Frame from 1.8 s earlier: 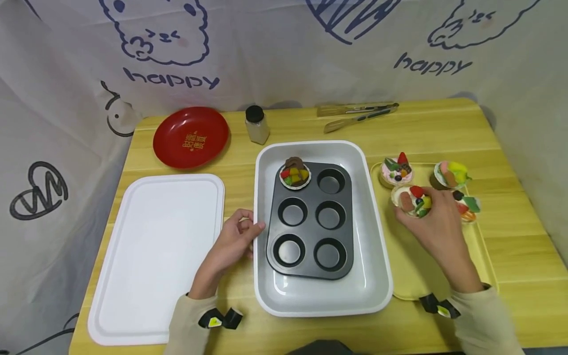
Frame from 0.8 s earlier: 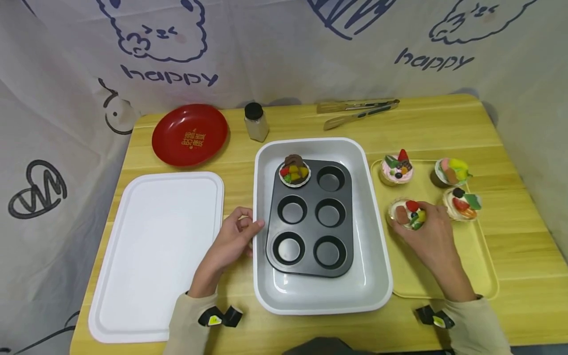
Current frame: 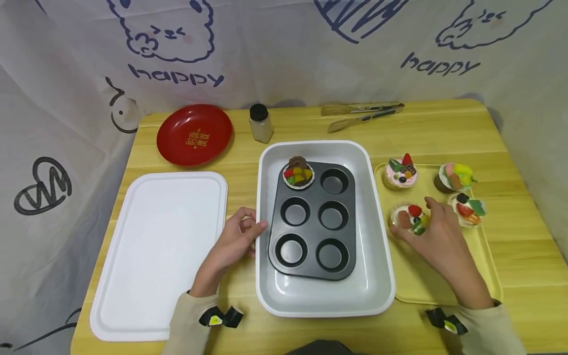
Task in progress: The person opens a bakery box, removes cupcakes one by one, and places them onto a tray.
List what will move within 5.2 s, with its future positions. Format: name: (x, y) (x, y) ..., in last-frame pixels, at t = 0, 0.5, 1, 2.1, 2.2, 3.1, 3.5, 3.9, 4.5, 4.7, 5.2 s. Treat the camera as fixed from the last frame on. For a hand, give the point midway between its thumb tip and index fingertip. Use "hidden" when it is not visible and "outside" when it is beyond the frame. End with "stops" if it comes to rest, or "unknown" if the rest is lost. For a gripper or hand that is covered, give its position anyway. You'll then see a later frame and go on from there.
right hand: (402, 211) (383, 192) (333, 177) (290, 168) (291, 169) (296, 177) stops

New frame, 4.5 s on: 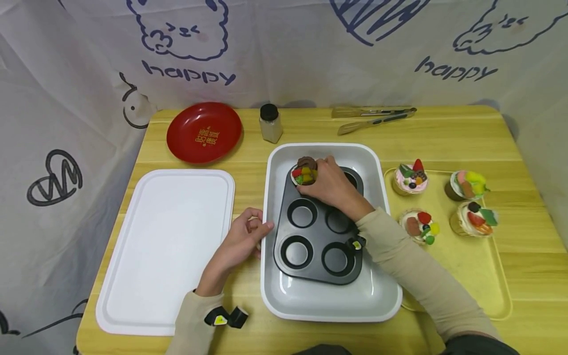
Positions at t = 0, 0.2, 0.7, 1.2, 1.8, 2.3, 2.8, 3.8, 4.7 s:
chocolate cupcake with mixed fruit topping: (304, 174) (305, 173) (308, 170) (308, 172) (313, 176) (321, 174) (337, 177) (390, 186) (456, 210)
right hand: (303, 178) (304, 177) (304, 177) (305, 175) (310, 180) (316, 179) (331, 180) (375, 189) (435, 211)

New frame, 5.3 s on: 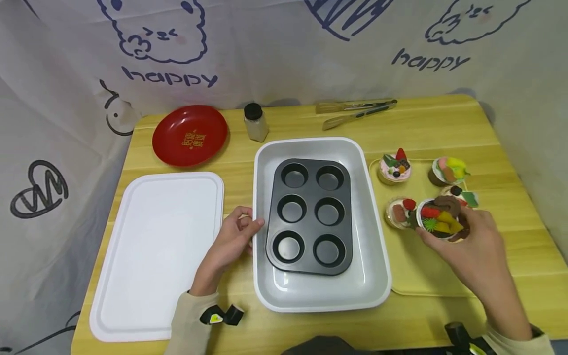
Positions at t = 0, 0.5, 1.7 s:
chocolate cupcake with mixed fruit topping: (441, 219) (438, 239) (415, 252)
right hand: (423, 219) (421, 234) (405, 250)

